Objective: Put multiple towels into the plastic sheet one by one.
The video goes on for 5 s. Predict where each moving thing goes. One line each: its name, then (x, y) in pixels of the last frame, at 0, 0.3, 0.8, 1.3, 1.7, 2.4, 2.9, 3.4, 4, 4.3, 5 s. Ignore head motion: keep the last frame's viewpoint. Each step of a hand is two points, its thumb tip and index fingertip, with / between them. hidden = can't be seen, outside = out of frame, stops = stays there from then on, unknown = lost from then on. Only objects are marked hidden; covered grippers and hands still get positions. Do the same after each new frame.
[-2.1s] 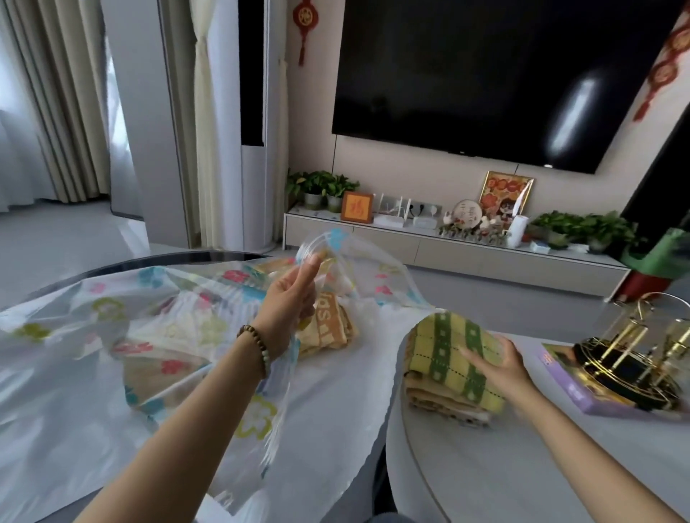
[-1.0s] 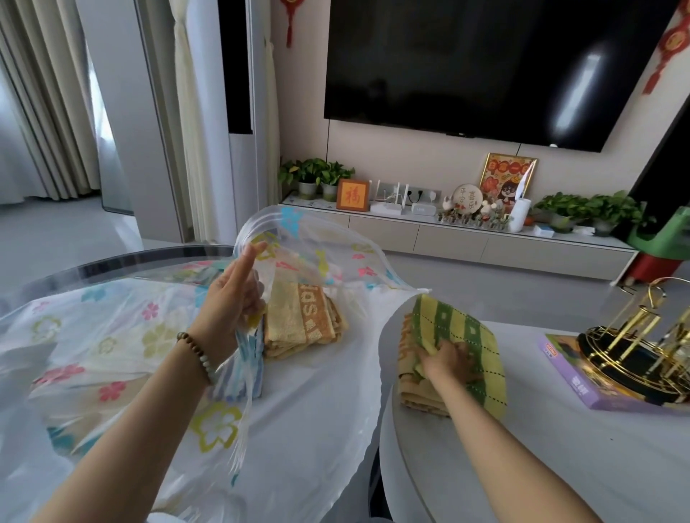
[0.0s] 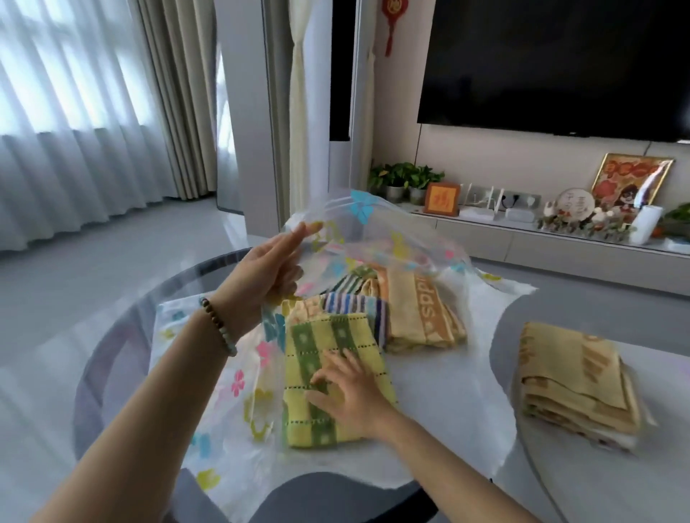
floral plastic storage bag: (329, 350) (330, 361) (328, 359) (305, 362) (300, 349) (302, 348) (305, 342) (324, 351) (322, 356) (321, 342) (321, 342)
green and yellow striped towel: (332, 377) (332, 370) (327, 357) (345, 387) stops
tan towel with orange pattern: (574, 372) (574, 372) (574, 372) (574, 372) (576, 365) (597, 358) (395, 393) (318, 361) (320, 355) (316, 365) (316, 365)
white towel with pastel stripes: (598, 434) (598, 434) (598, 434) (598, 434) (598, 434) (598, 434) (598, 434) (598, 434) (598, 434) (598, 434) (578, 382)
left hand: (302, 226)/(325, 227) (300, 237)/(325, 238) (312, 250)/(330, 251) (351, 253)/(357, 263) (353, 249)/(358, 273) (359, 255)/(356, 277) (331, 238)/(343, 259) (308, 233)/(317, 254) (333, 254)/(343, 265) (496, 289)/(479, 250) (553, 374)/(520, 369)
right hand: (306, 391)/(312, 376) (303, 437)/(287, 400) (297, 390)/(292, 363) (530, 331)/(526, 330) (516, 351)/(563, 356) (593, 351)/(594, 355) (402, 339)/(386, 337) (315, 413)/(302, 388) (327, 393)/(315, 373) (511, 388)/(511, 394) (601, 388)/(621, 394)

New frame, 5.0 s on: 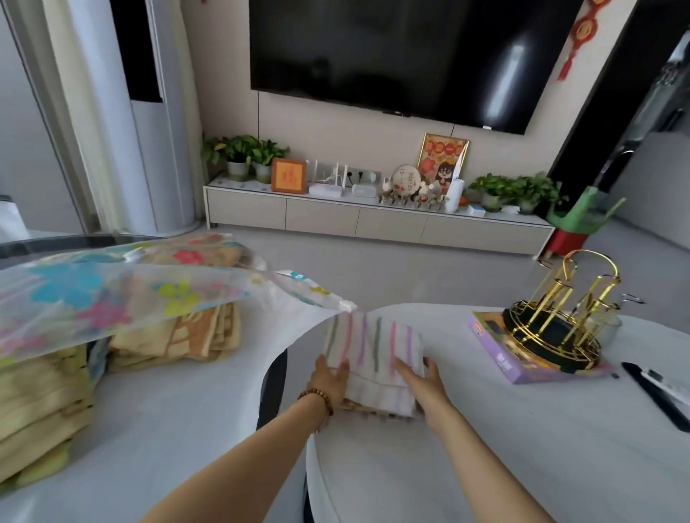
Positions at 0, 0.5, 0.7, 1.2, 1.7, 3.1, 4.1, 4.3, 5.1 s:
floral plastic storage bag: (124, 345) (124, 345) (124, 345) (124, 345) (69, 406) (27, 415) (30, 400) (39, 387) (58, 382)
white towel with pastel stripes: (374, 358) (380, 446) (392, 451) (217, 516) (135, 371) (116, 390) stops
tan towel with orange lettered band: (367, 410) (367, 410) (367, 410) (367, 410) (367, 410) (378, 449) outside outside outside
left hand: (348, 358)/(325, 356) (349, 437)/(325, 413) (366, 450)/(352, 425) (197, 423)/(201, 327) outside (366, 479)/(358, 431) outside outside outside
right hand: (392, 360)/(412, 358) (399, 475)/(411, 453) (409, 468)/(447, 440) (240, 443)/(235, 415) (154, 336)/(195, 335) (390, 447)/(403, 453) outside outside outside

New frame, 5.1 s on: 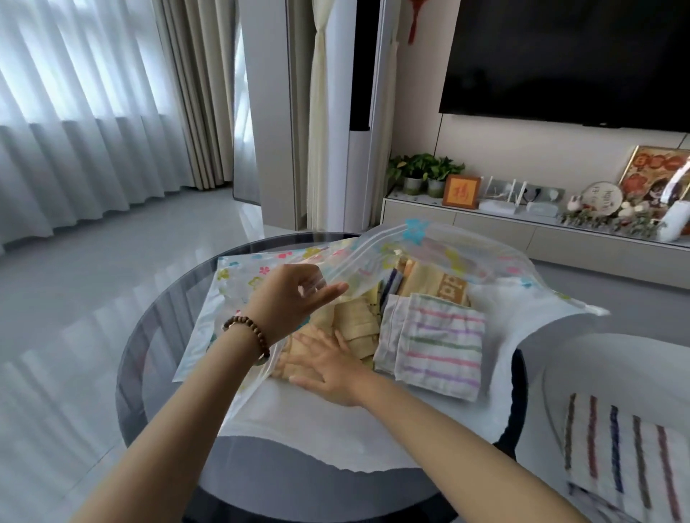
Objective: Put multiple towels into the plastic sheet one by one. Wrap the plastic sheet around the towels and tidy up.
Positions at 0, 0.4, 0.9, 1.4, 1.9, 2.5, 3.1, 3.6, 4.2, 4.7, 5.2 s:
floral plastic storage bag: (356, 329) (325, 329) (325, 329) (325, 329) (338, 331) (352, 329) (342, 314) (346, 316) (345, 330) (321, 317) (301, 323)
white towel with pastel stripes: (437, 345) (437, 345) (437, 345) (437, 345) (437, 345) (437, 345) (437, 345) (437, 345) (400, 342) (333, 328) (311, 331)
tan towel with orange lettered band: (307, 343) (234, 267) stops
white towel with red, blue and brown stripes: (623, 458) (623, 458) (637, 470) (583, 429) (381, 369) (353, 357) (308, 348) (308, 348) (301, 334) (251, 311) (238, 307)
left hand: (347, 286)/(313, 296) (584, 345)/(557, 317) (607, 456)/(569, 429) (579, 368)/(576, 349) (347, 349)/(330, 327) (330, 317)/(320, 341) (274, 312)/(269, 316) (279, 332)/(257, 359) (374, 374)/(358, 343) (302, 337)/(285, 320) (362, 362)/(348, 350)
right hand: (293, 375)/(283, 357) (570, 443)/(561, 424) (680, 478)/(684, 489) (616, 397)/(581, 394) (408, 333)/(391, 334) (328, 411)/(315, 387) (329, 322)/(329, 292) (429, 358)/(433, 357) (422, 374)/(429, 344) (332, 369)/(348, 343) (421, 346)/(409, 350)

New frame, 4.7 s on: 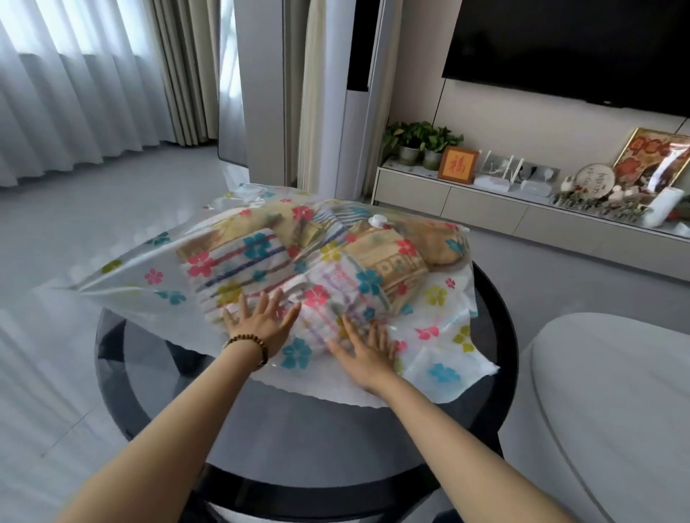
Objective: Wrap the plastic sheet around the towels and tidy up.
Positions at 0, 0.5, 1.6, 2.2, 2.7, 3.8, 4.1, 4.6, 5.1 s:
floral plastic storage bag: (313, 286) (295, 297) (312, 304) (319, 301) (322, 303) (321, 300) (318, 296) (309, 295) (313, 294)
white towel with red, blue and brown stripes: (243, 275) (248, 296) stops
left hand: (297, 305)/(279, 286) (363, 332)/(346, 320) (461, 419)/(466, 464) (466, 416)/(474, 453) (475, 416)/(499, 463) (414, 385)/(410, 426) (420, 382)/(422, 409) (374, 369)/(367, 400) (357, 360)/(349, 390)
right hand: (328, 338)/(344, 313) (423, 318)/(411, 322) (459, 402)/(442, 407) (466, 401)/(447, 401) (472, 405)/(452, 408) (483, 407)/(463, 410) (436, 390)/(428, 387) (454, 401)/(457, 428) (403, 369)/(409, 373)

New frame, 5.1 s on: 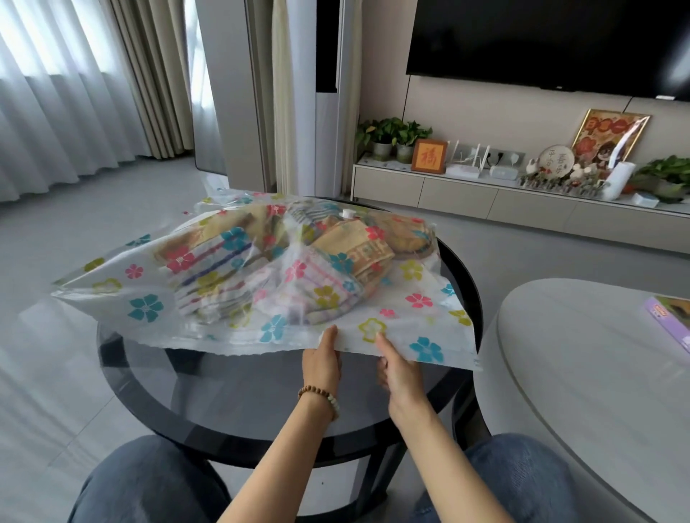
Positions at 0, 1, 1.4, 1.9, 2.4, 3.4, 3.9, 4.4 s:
floral plastic storage bag: (291, 275) (299, 286) (296, 281) (299, 287) (296, 285) (290, 292) (309, 290) (284, 278)
left hand: (336, 330)/(330, 354) (262, 332)/(257, 365) (217, 337)/(231, 351) (193, 344)/(204, 351) (146, 348)/(149, 351) (92, 360)/(109, 381) (279, 346)/(271, 315) (258, 320)/(239, 298)
right hand: (376, 332)/(381, 335) (341, 332)/(342, 352) (302, 328)/(301, 338) (210, 347)/(219, 337) (178, 353)/(189, 351) (163, 363)/(158, 382) (360, 334)/(383, 304) (307, 330)/(328, 309)

